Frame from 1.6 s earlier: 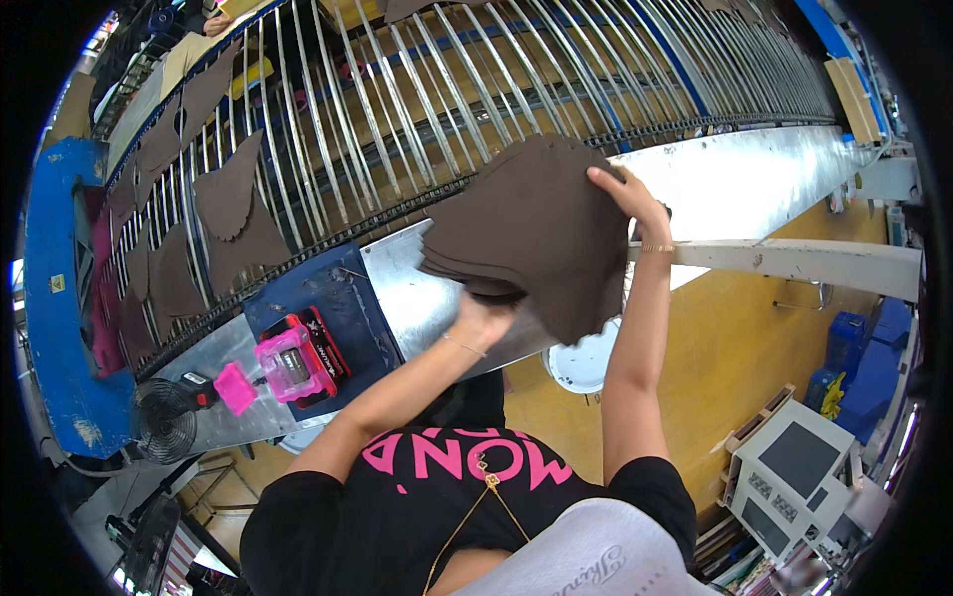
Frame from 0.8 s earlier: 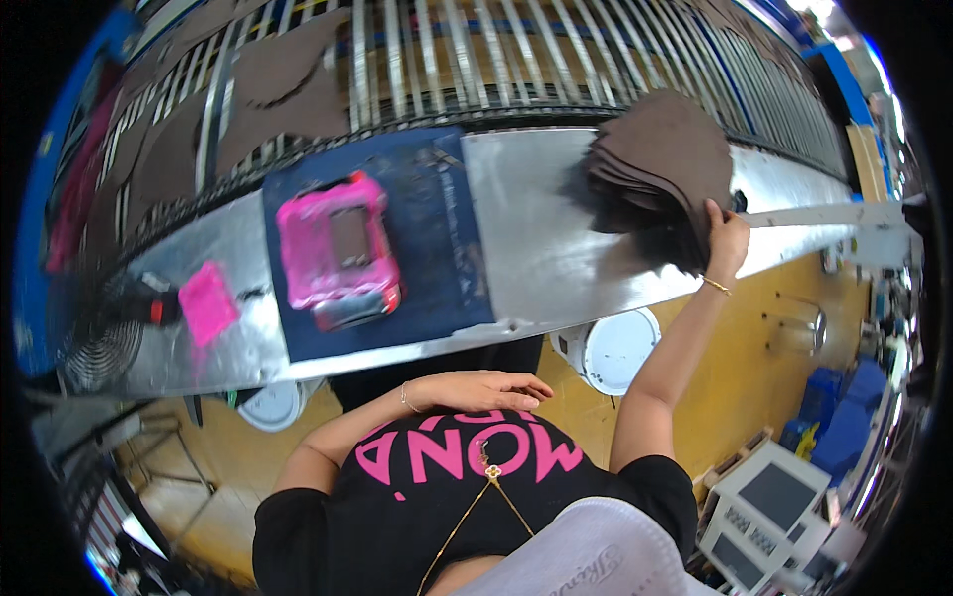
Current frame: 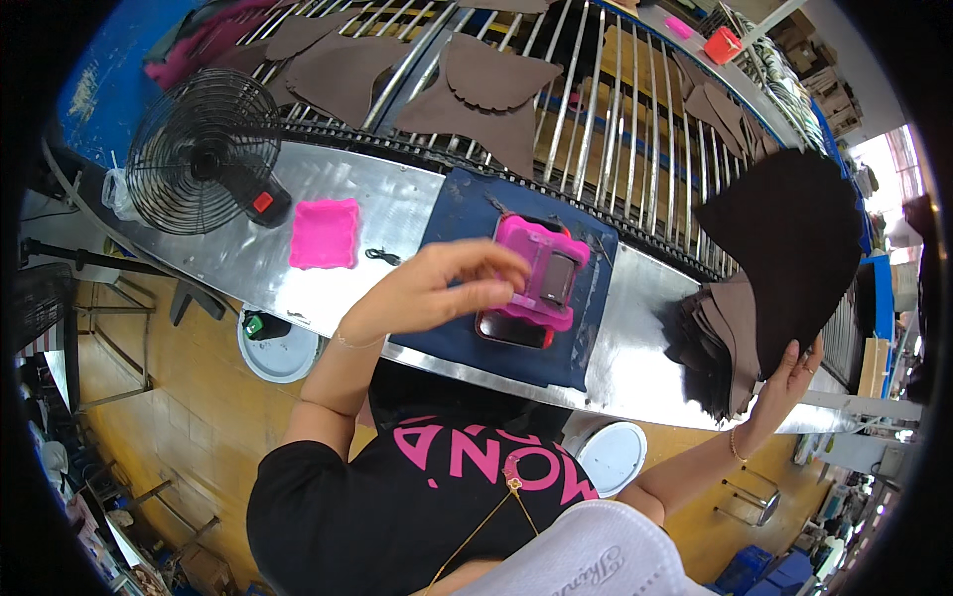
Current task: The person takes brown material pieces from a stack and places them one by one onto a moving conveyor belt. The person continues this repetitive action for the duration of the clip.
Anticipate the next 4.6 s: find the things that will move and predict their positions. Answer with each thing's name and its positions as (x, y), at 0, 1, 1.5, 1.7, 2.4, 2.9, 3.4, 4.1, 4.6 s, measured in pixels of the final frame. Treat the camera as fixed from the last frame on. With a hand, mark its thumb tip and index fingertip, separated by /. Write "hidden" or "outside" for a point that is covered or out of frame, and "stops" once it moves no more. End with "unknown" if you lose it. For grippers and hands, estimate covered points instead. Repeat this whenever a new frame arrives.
brown scalloped material piece: (786, 246) (519, 184) (656, 326) (701, 328) (532, 71) (477, 86) (492, 88) stops
brown scalloped material piece: hidden hidden hidden hidden (742, 326) (734, 317) (739, 325) (746, 329) (735, 197)
left hand: (507, 297)/(521, 270) (334, 195)/(332, 184) (541, 269)/(542, 259) (589, 295)/(600, 276) (486, 77)/(482, 69) (435, 93)/(406, 73) (497, 109)/(481, 79) (516, 131)/(513, 103) (596, 162)/(586, 111)
right hand: (796, 341)/(812, 328) (579, 271)/(580, 248) (669, 355)/(668, 344) (728, 365)/(728, 357) (762, 367)/(766, 370) (743, 364)/(752, 375) (757, 375)/(756, 379) (751, 375)/(767, 375) (756, 294)/(773, 287)

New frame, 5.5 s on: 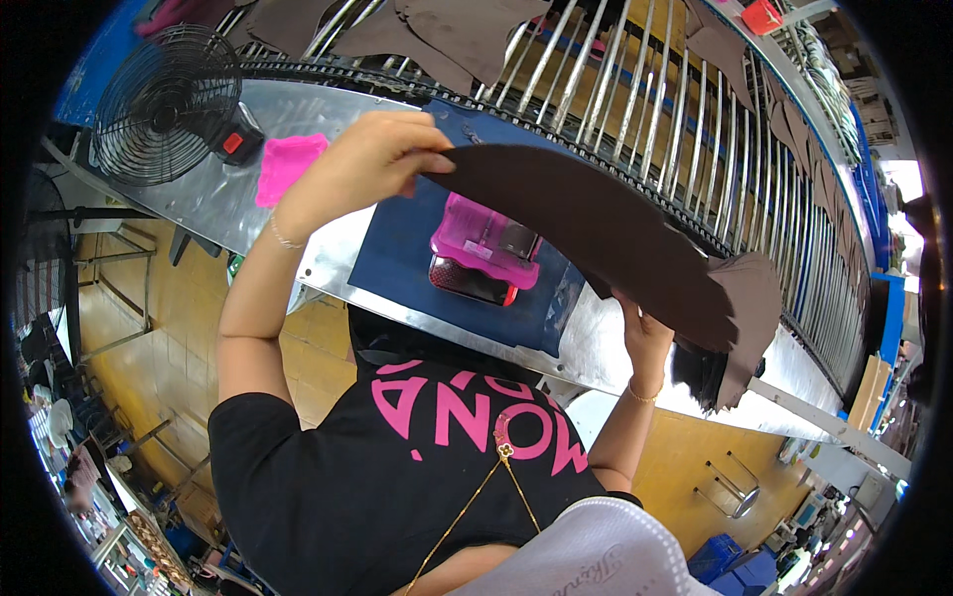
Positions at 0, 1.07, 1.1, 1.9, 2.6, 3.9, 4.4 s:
brown scalloped material piece: (603, 231) (605, 95) (597, 113) stops
brown scalloped material piece: (749, 298) (749, 298) (749, 298) (746, 306) (519, 59) (781, 296) (629, 53)
left hand: (439, 163)/(439, 159) (376, 121)/(384, 85) (381, 120)/(389, 82) (428, 126)/(441, 90) (310, 95)/(320, 93) (674, 180)/(672, 157) (394, 90)/(365, 28)
right hand: (620, 297)/(623, 284) (648, 140)/(661, 135) (657, 141)/(671, 135) (739, 368)/(754, 372) (575, 205)/(585, 180) (781, 364)/(793, 352) (635, 113)/(643, 102)

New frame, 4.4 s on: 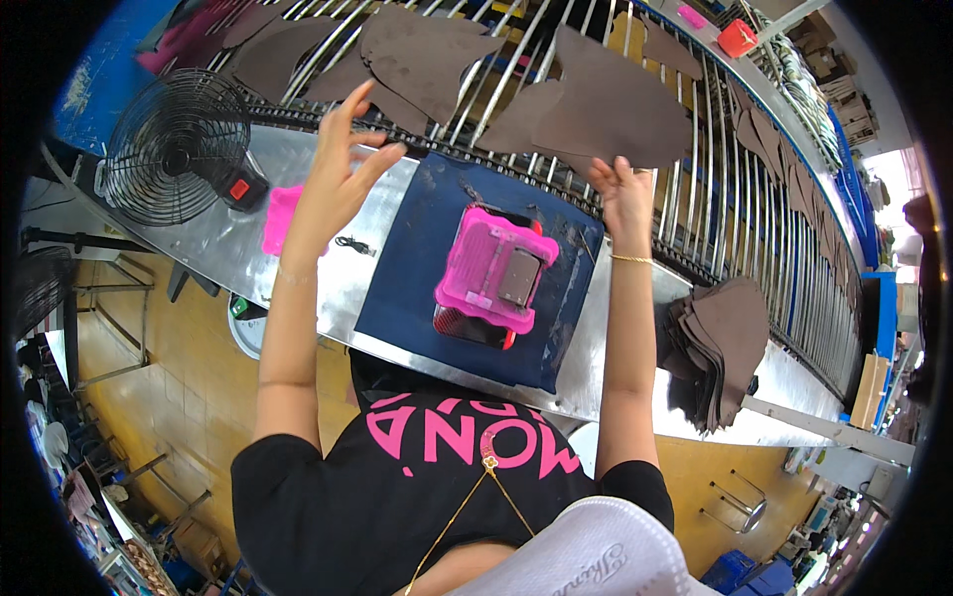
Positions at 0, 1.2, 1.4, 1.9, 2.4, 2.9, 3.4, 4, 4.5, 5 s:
brown scalloped material piece: (614, 107) (545, 123) stops
brown scalloped material piece: (734, 328) (731, 329) (731, 328) (791, 254) (513, 151) (578, 253) (730, 317) (568, 86) (550, 102) (540, 107)
brown scalloped material piece: hidden hidden hidden hidden (734, 330) (734, 330) (734, 330) (734, 330) (740, 333) (757, 339)
left hand: (401, 148)/(373, 86) (442, 175)/(418, 115) (421, 183)/(396, 127) (496, 172)/(486, 102) (293, 137)/(301, 127) (429, 201)/(430, 197) (629, 288)/(621, 266) (527, 83)/(512, 62) (516, 93)/(489, 81) (483, 97)/(476, 81)
right hand: (621, 158)/(629, 147) (732, 377)/(739, 395) (731, 376)/(742, 396) (779, 347)/(792, 347) (533, 254)/(548, 234) (605, 322)/(608, 314) (752, 395)/(750, 388) (732, 383)/(745, 392) (729, 381)/(740, 396) (744, 393)/(752, 388)

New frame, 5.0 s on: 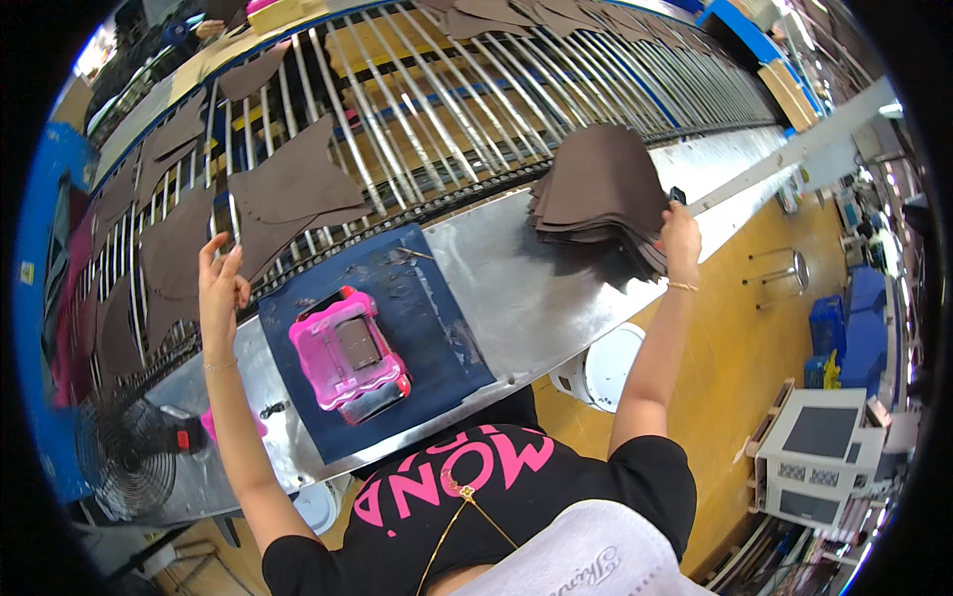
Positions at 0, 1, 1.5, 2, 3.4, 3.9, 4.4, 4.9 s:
brown scalloped material piece: (608, 179) (258, 255) (425, 300) (492, 207) (259, 180) (222, 212) stops
brown scalloped material piece: hidden (570, 203) (570, 203) hidden (607, 182) (586, 127) (296, 200) (289, 262)
left hand: (238, 243)/(230, 232) (173, 398)/(163, 384) (307, 336)/(305, 324) (477, 232)/(447, 143) (259, 218)/(238, 234) (289, 234)/(283, 210) (194, 334)/(191, 316) (210, 392)/(204, 381)
right hand: (669, 216)/(673, 205) (362, 322)/(361, 315) (510, 299)/(505, 285) (690, 215)/(692, 205) (658, 220)/(678, 217) (690, 192)/(690, 180) (405, 291)/(410, 272) (399, 313)/(408, 312)

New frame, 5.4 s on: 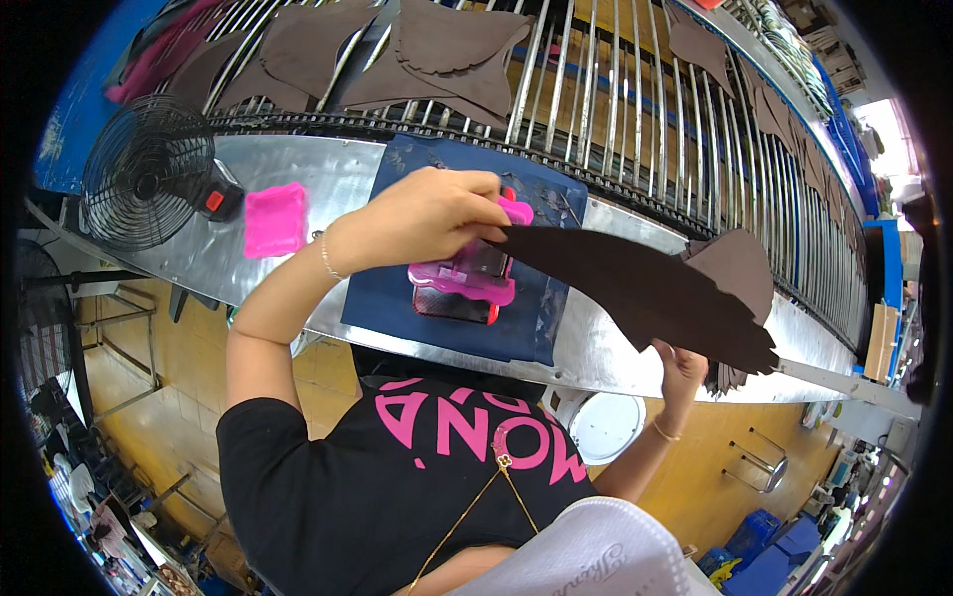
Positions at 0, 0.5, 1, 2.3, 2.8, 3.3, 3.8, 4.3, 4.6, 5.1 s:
brown scalloped material piece: (655, 295) (664, 115) (572, 139) stops
brown scalloped material piece: (740, 268) (740, 268) (740, 268) (696, 112) (480, 98) (597, 245) (699, 304) (603, 78) (559, 84) (542, 97)
left hand: (490, 235)/(501, 226) (484, 138)/(493, 109) (354, 152)/(360, 127) (447, 95)/(443, 61) (240, 163)/(237, 138) (420, 206)/(425, 196) (580, 243)/(568, 229) (334, 117)/(306, 62) (264, 164)/(233, 134) (352, 125)/(335, 87)
right hand: (653, 342)/(659, 332) (729, 211)/(733, 196) (679, 158)/(690, 151) (764, 249)/(758, 233) (506, 232)/(509, 220) (594, 302)/(602, 290) (731, 365)/(731, 357) (637, 127)/(641, 125) (603, 111)/(610, 113) (745, 330)/(754, 341)

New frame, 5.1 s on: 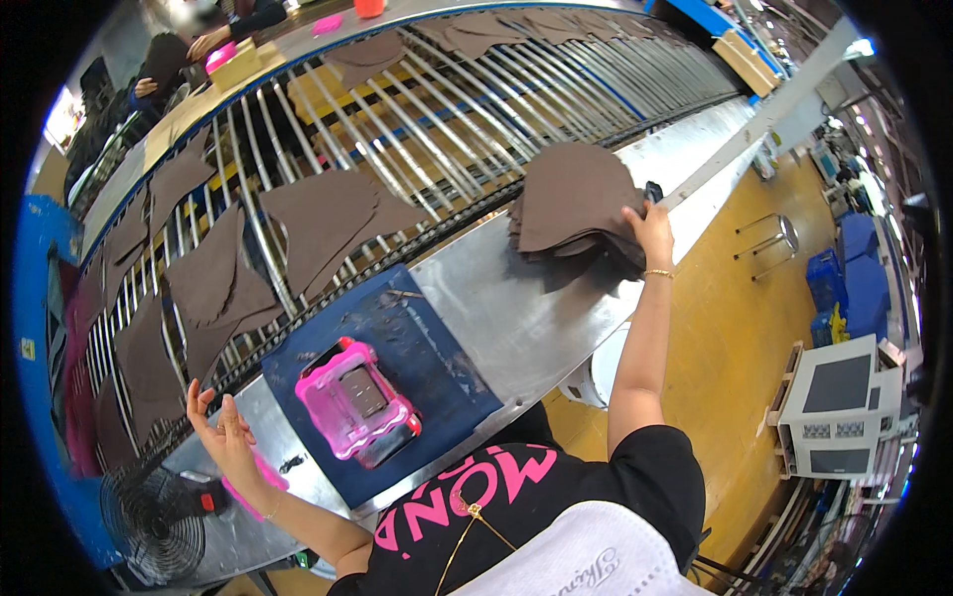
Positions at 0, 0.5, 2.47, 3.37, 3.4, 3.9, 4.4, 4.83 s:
brown scalloped material piece: (578, 194) (580, 194) (474, 326) (312, 188) (311, 191) (316, 214) (221, 276) hidden
brown scalloped material piece: hidden hidden (559, 213) (582, 189) (583, 188) (598, 189) (362, 172) (263, 326)
left hand: (223, 397)/(194, 381) (223, 404)/(191, 387) (358, 390)/(348, 378) (289, 221)/(268, 215) (291, 223)/(270, 218) (290, 234)/(259, 227) (263, 319)/(251, 289) (183, 459)/(178, 449)
right hand: (626, 207)/(643, 203) (637, 210)/(639, 205) (552, 302)/(545, 295) (624, 214)/(641, 204) (625, 215)/(644, 205) (648, 214)/(655, 197) (477, 240)/(473, 214) (351, 370)/(352, 365)

